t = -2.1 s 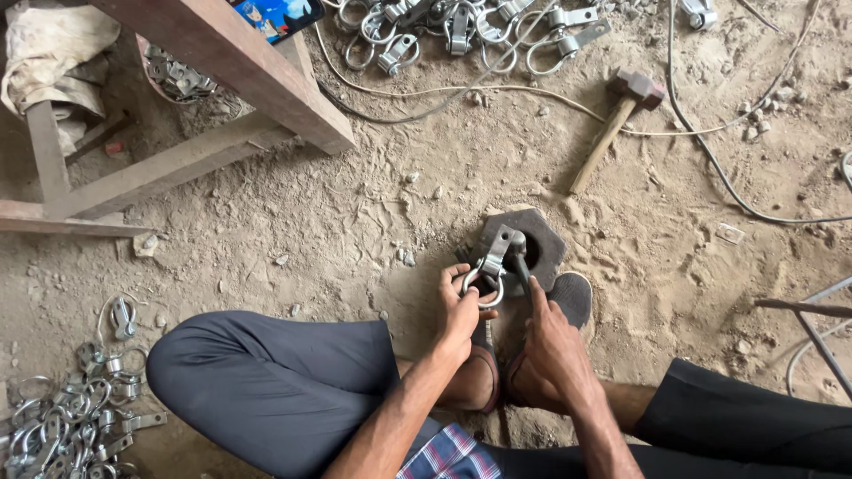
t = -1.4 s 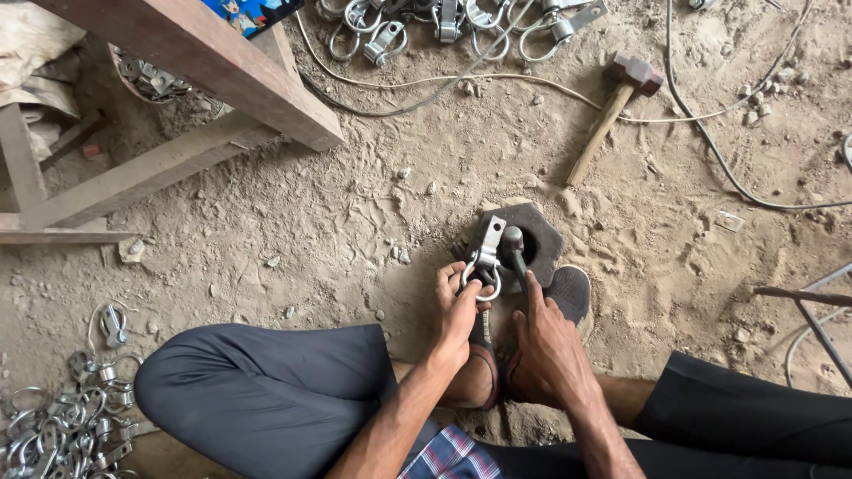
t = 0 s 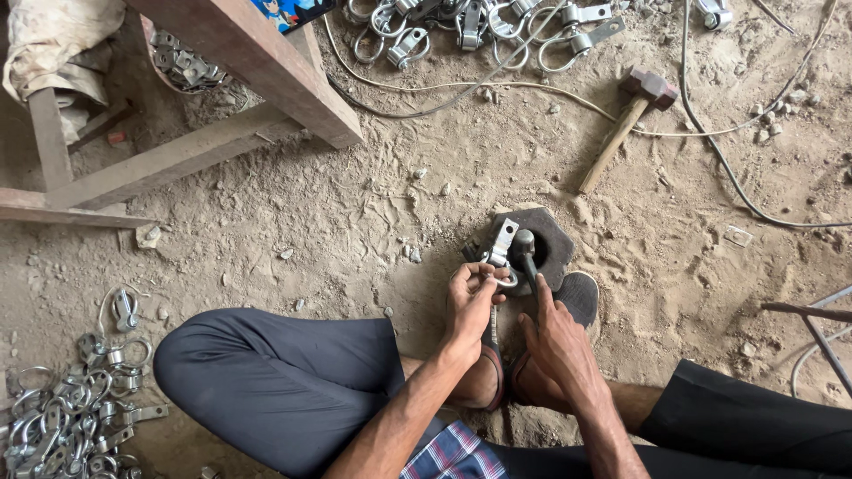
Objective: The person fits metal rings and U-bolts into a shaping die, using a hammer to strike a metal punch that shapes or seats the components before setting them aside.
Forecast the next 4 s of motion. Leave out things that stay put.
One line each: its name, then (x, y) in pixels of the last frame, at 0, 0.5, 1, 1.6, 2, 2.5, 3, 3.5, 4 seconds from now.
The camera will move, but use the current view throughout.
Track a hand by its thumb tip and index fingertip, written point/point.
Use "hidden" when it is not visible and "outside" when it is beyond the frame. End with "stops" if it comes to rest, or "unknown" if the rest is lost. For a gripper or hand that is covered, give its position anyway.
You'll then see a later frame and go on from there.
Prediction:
metal ring with strap bracket: (497, 257) (496, 256) (491, 248) (474, 249) stops
small metal-handled ball-peen hammer: (528, 266) (527, 265) (530, 264) (533, 271) (533, 243) (536, 250) (513, 254) (516, 249) (518, 256)
left hand: (492, 278)/(493, 271) (497, 277)/(498, 272) (478, 265)/(484, 257) (460, 260)/(470, 261) (460, 270)/(458, 271) (464, 259)/(465, 264) (456, 255)/(460, 266) (462, 260)/(451, 248) (465, 256)/(449, 238)
right hand: (523, 316)/(545, 273) (522, 315)/(545, 271) (521, 314)/(543, 271) (535, 306)/(545, 271) (533, 298)/(542, 256) (539, 299)/(544, 256) (535, 307)/(526, 259) (538, 299)/(535, 254) (534, 296)/(537, 266)

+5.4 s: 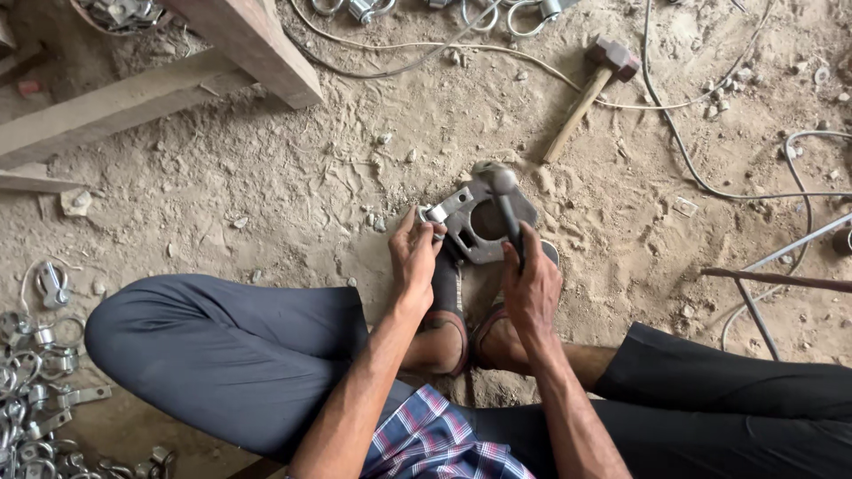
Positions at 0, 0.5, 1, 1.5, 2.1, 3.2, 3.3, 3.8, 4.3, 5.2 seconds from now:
metal ring with strap bracket: (438, 213) (439, 217) (443, 201) (442, 203) (456, 204) (447, 193) (444, 195) (441, 192) (436, 195) (444, 195)
small metal-handled ball-peen hammer: (510, 218) (488, 229) (499, 209) (499, 212) (517, 220) (512, 225) (509, 223) (506, 213) (498, 215) (520, 206)
left hand: (429, 224)/(419, 203) (431, 225)/(427, 203) (431, 218)/(435, 203) (431, 216)/(431, 194) (444, 216)/(447, 201) (429, 190)/(432, 172) (425, 189)/(428, 170) (425, 191)/(421, 170) (424, 196)/(420, 175) (426, 198)/(419, 177)
right hand: (505, 245)/(519, 226) (498, 262)/(506, 246) (507, 244)/(519, 226) (508, 243)/(515, 234) (516, 255)/(532, 243) (519, 243)/(538, 246) (518, 244)/(535, 246) (513, 230)/(528, 253) (505, 230)/(528, 259) (519, 220)/(530, 250)

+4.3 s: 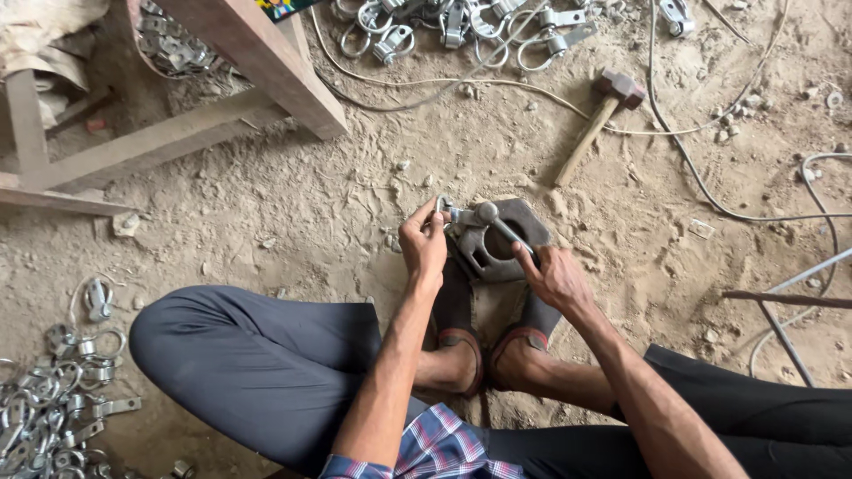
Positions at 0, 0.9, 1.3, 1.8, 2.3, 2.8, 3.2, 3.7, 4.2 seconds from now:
small metal-handled ball-peen hammer: (511, 236) (532, 227) (510, 233) (506, 235) (504, 232) (511, 233) stops
left hand: (441, 215)/(437, 195) (443, 217)/(437, 198) (443, 214)/(439, 196) (441, 217)/(439, 202) (447, 213)/(453, 205) (436, 215)/(446, 213) (444, 215)/(450, 209) (418, 212)/(431, 217) (431, 218)/(428, 213)
right hand: (518, 250)/(540, 278) (531, 239)/(542, 269) (517, 247)/(541, 274) (512, 247)/(534, 278) (511, 245)/(534, 276) (517, 243)/(535, 278) (517, 243)/(536, 276) (520, 242)/(538, 277) (523, 247)/(545, 236)

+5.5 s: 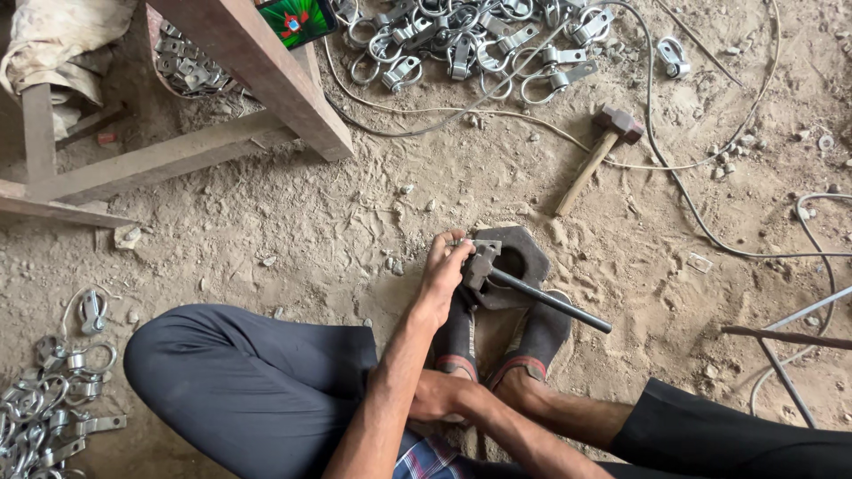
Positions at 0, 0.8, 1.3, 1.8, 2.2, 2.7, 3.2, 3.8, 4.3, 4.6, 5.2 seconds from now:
metal ring with strap bracket: (470, 247) (474, 248) (476, 240) (469, 242) (476, 241) (474, 235) (478, 232) (479, 230) (476, 236) (473, 243) (487, 260)
small metal-handled ball-peen hammer: (526, 289) (526, 289) (526, 289) (526, 289) (534, 285) (543, 260) (545, 254) (548, 255) (545, 251) (538, 244) (529, 236)
left hand: (467, 245)/(464, 236) (459, 241)/(462, 237) (467, 238)/(469, 234) (460, 240)/(453, 228) (467, 237)/(456, 221) (456, 228)/(469, 229) (460, 227)/(471, 225) (462, 227)/(463, 214) (458, 233)/(468, 234) (465, 242)/(473, 244) (470, 250)/(484, 253)
right hand: (392, 411)/(386, 405) (404, 420)/(406, 410) (394, 409)/(376, 391) (501, 351)/(499, 343) (554, 310)/(575, 294) (564, 289)/(580, 301) (566, 279)/(569, 311) (564, 283)/(569, 309) (561, 276)/(566, 305) (552, 270)/(562, 292) (541, 263)/(554, 281)

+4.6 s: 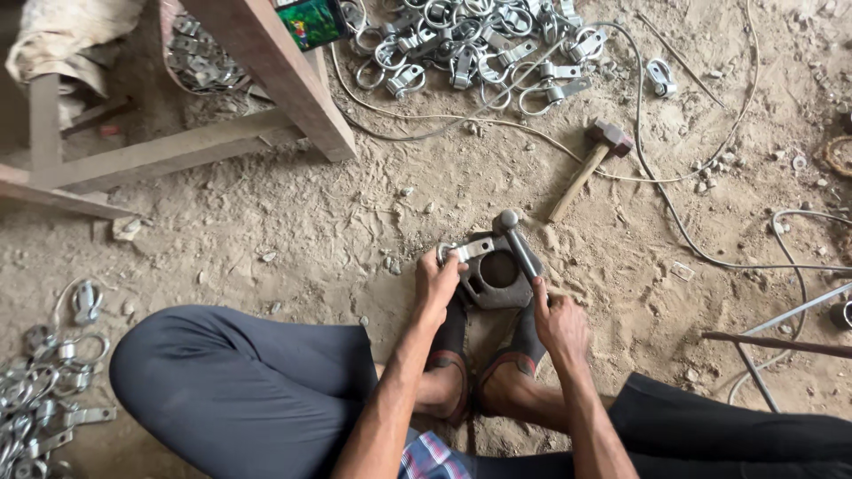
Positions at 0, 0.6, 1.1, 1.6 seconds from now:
metal ring with strap bracket: (461, 253) (474, 269) (452, 259) (456, 244)
small metal-handled ball-peen hammer: (523, 255) (515, 248) (518, 241) (540, 243)
right hand: (536, 281)/(546, 302) (526, 273)/(538, 292) (523, 267)/(527, 294) (546, 278)/(536, 312)

